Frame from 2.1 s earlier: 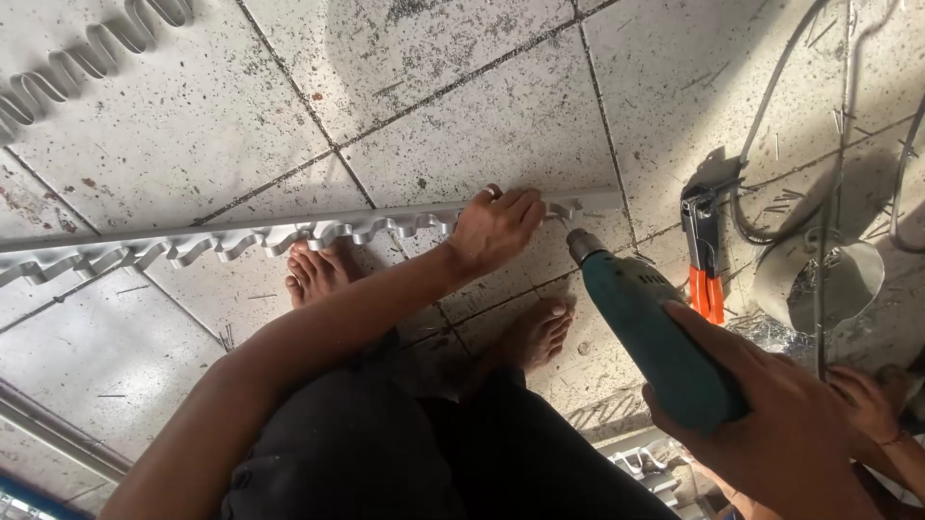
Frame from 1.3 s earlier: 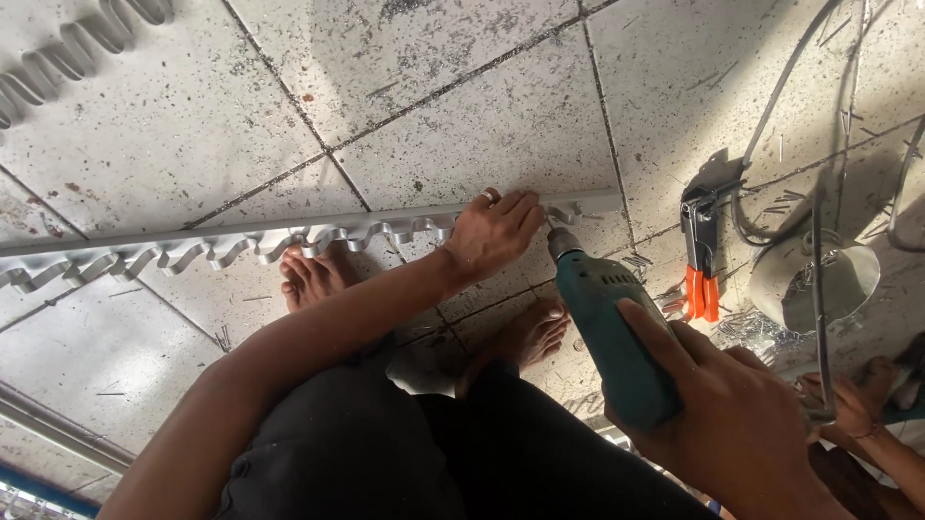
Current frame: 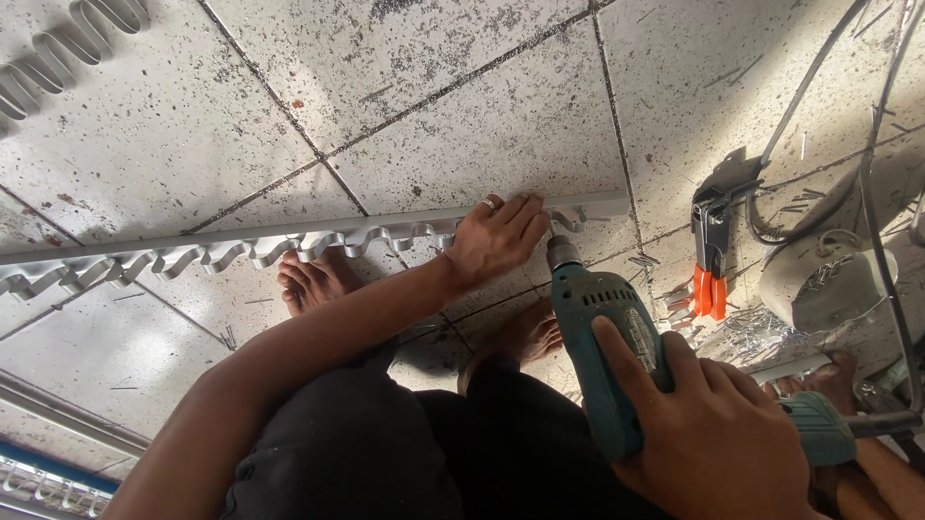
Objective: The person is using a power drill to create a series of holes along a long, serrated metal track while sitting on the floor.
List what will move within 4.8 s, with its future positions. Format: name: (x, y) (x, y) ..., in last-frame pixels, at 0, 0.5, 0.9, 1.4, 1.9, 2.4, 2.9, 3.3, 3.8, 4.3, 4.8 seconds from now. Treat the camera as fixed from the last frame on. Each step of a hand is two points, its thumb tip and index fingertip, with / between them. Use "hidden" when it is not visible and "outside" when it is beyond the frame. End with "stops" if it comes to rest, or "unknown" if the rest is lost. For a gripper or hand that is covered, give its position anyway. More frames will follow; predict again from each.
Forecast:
teal corded power drill: (619, 354) (621, 357) (616, 357) (621, 349) (637, 337) (878, 335) (691, 119) (684, 119) (761, 436) (618, 411) (608, 383)
long metal track with wavy strip: (293, 240) (295, 239) (292, 237) (289, 239) (259, 239) (263, 237) (260, 246) (266, 248) (299, 238) (302, 245) (309, 245)
left hand: (541, 213)/(539, 211) (541, 216)/(540, 213) (541, 218)/(541, 213) (542, 220)/(539, 216) (543, 222)/(550, 216) (552, 213)/(557, 210) (553, 218)/(555, 214) (553, 220)/(554, 215) (502, 244)/(496, 210) (504, 229)/(505, 226) (510, 227)/(509, 225)
right hand: (621, 444)/(607, 317) (624, 439)/(612, 315) (629, 434)/(606, 316) (629, 404)/(613, 307) (658, 401)/(634, 298) (863, 371)/(850, 324) (669, 204)/(757, 83) (663, 200)/(744, 85) (732, 510)/(762, 408) (617, 476)/(641, 394) (615, 449)/(634, 360)

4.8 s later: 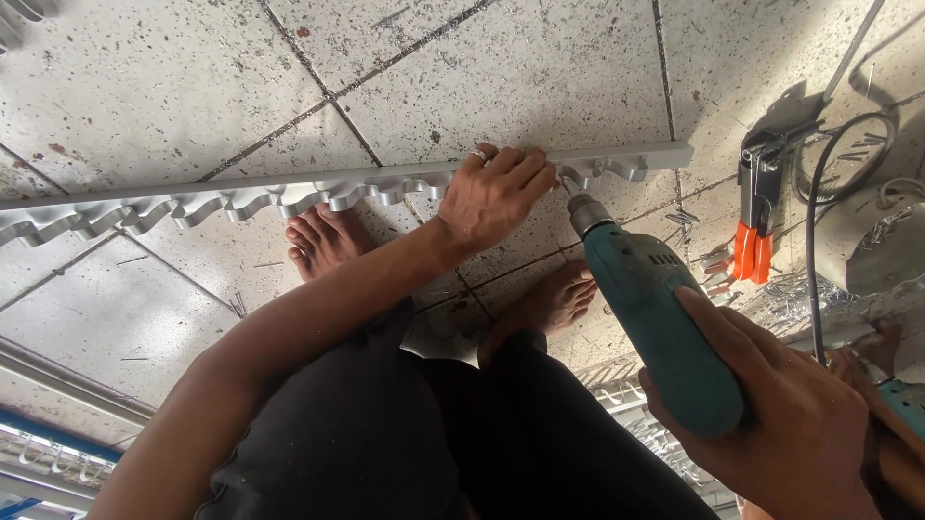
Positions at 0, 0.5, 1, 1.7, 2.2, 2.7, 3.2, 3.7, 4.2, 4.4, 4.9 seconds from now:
teal corded power drill: (661, 325) (660, 319) (626, 319) (630, 311) (631, 312) (626, 316) (630, 314) (645, 313) (650, 386) (644, 381) (631, 376)
long metal track with wavy strip: (335, 189) (332, 189) (336, 184) (335, 184) (326, 188) (324, 189) (323, 188) (319, 189) (318, 196) (319, 202) (328, 202)
left hand: (546, 169)/(546, 166) (546, 171)/(547, 165) (543, 168)/(550, 160) (551, 176)/(562, 161) (548, 172)/(558, 163) (544, 176)/(555, 167) (544, 176)/(555, 169) (544, 177)/(555, 169) (519, 192)/(532, 161) (493, 187)/(498, 174) (500, 198)/(510, 185)
right hand: (667, 394)/(693, 298) (666, 388)/(689, 291) (634, 415)/(627, 286) (647, 374)/(625, 265) (656, 389)/(623, 277) (655, 378)/(620, 277) (645, 381)/(628, 274) (661, 386)/(659, 276) (650, 454)/(663, 350) (651, 452)/(652, 349) (642, 444)/(642, 343)

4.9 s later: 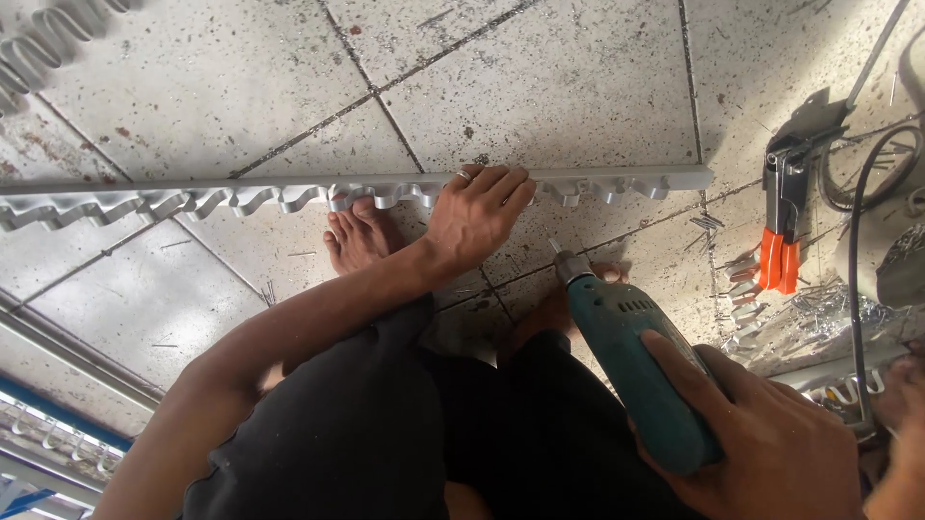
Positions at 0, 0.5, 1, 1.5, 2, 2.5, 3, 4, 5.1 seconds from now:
teal corded power drill: (643, 368) (630, 337) (628, 333) (620, 335) (615, 332) (613, 332) (618, 332) (627, 324) (617, 342)
left hand: (518, 194)/(528, 180) (523, 194)/(532, 184) (521, 195)/(534, 183) (526, 194)/(535, 182) (529, 193)/(536, 182) (528, 193)/(534, 184) (525, 199)/(535, 187) (527, 201)/(535, 186) (501, 193)/(507, 182)
right hand: (653, 437)/(655, 334) (640, 410)/(650, 305) (637, 407)/(650, 297) (638, 403)/(623, 303) (634, 390)/(610, 292) (635, 406)/(609, 287) (638, 407)/(614, 290) (634, 395)/(643, 292) (627, 420)/(629, 314)

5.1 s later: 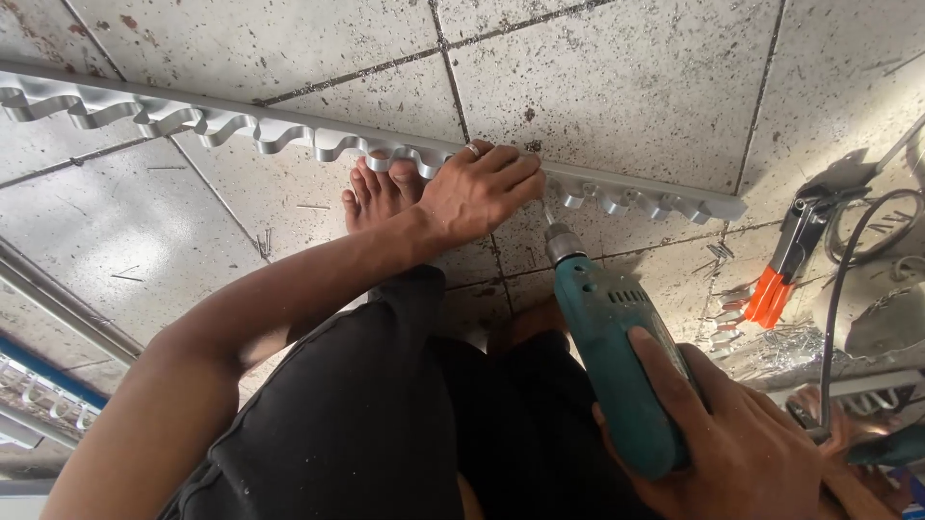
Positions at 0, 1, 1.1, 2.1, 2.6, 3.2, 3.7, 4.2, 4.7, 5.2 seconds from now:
teal corded power drill: (622, 358) (619, 342) (617, 340) (599, 339) (603, 339) (594, 338) (591, 329) (591, 319) (605, 337) (627, 406)
long metal track with wavy strip: (361, 144) (361, 148) (361, 150) (366, 151) (355, 152) (349, 153) (341, 150) (329, 146) (345, 159) (354, 148)
left hand: (523, 182)/(534, 173) (520, 182)/(532, 172) (520, 181)/(530, 173) (524, 185)/(535, 174) (524, 188)/(536, 179) (519, 195)/(536, 181) (527, 191)/(539, 180) (527, 190)/(540, 179) (526, 198)/(544, 181) (462, 174)/(477, 162)
right hand: (614, 434)/(643, 335) (617, 426)/(637, 316) (612, 417)/(635, 313) (588, 402)/(604, 302) (586, 399)/(606, 298) (626, 386)/(590, 306) (613, 343)/(581, 310) (595, 337)/(576, 305) (641, 385)/(612, 304) (637, 479)/(645, 381)

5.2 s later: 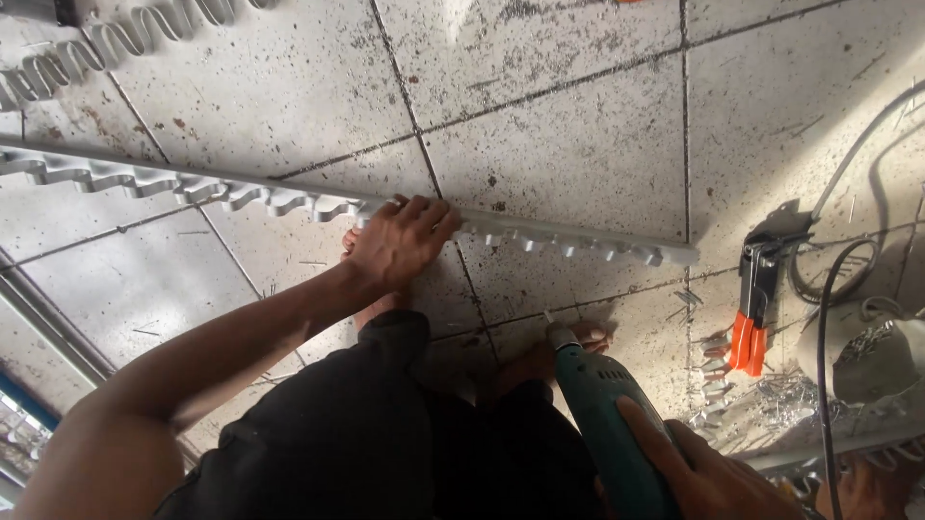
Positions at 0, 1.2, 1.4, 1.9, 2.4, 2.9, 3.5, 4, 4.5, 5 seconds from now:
teal corded power drill: (614, 430) (578, 354) (579, 354) (581, 354) (560, 353) (560, 351) (566, 354) (561, 345) (592, 371) (575, 382)
long metal track with wavy strip: (350, 208) (370, 208) (370, 208) (370, 209) (368, 210) (375, 211) (374, 210) (368, 210) stops
left hand: (445, 224)/(457, 212) (505, 228)/(513, 221) (504, 228)/(513, 220) (505, 229)/(514, 221) (509, 231)/(516, 223) (509, 230)/(519, 220) (510, 229)/(517, 223) (510, 230)/(513, 224) (508, 232)/(515, 223) (471, 229)/(477, 212)
right hand: (632, 505)/(627, 403) (575, 415)/(595, 323) (576, 416)/(596, 323) (578, 417)/(597, 323) (578, 413)/(564, 319) (581, 421)/(561, 314) (575, 435)/(566, 320) (573, 419)/(560, 311) (576, 432)/(601, 339) (562, 446)/(581, 354)

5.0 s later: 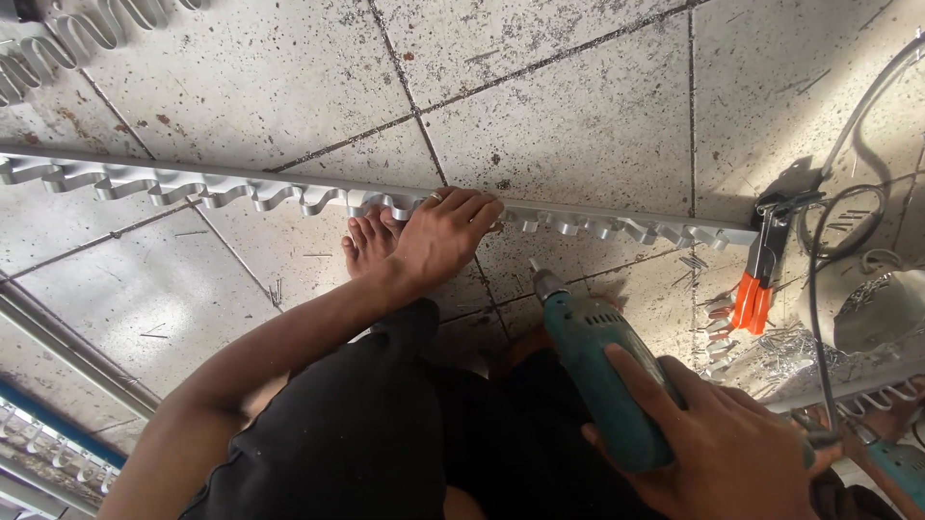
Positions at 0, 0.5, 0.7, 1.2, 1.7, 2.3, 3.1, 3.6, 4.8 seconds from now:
teal corded power drill: (610, 376) (584, 341) (578, 341) (574, 340) (550, 351) (541, 343) (558, 338) (556, 329) (613, 366)
long metal track with wavy strip: (383, 201) (379, 202) (376, 202) (377, 204) (378, 203) (374, 208) (376, 207) (371, 201) (439, 204)
left hand: (491, 222)/(497, 204) (484, 215)/(498, 205) (487, 215)/(498, 204) (486, 218)/(498, 206) (489, 218)/(498, 206) (489, 220)/(498, 207) (488, 221)/(498, 210) (488, 224)/(496, 213) (515, 218)/(525, 204)
right hand: (599, 438)/(616, 348) (590, 416)/(590, 316) (586, 416)/(581, 314) (597, 424)/(576, 312) (581, 387)/(542, 315) (566, 371)/(522, 307) (540, 408)/(555, 310) (534, 398)/(547, 299) (595, 431)/(622, 340)

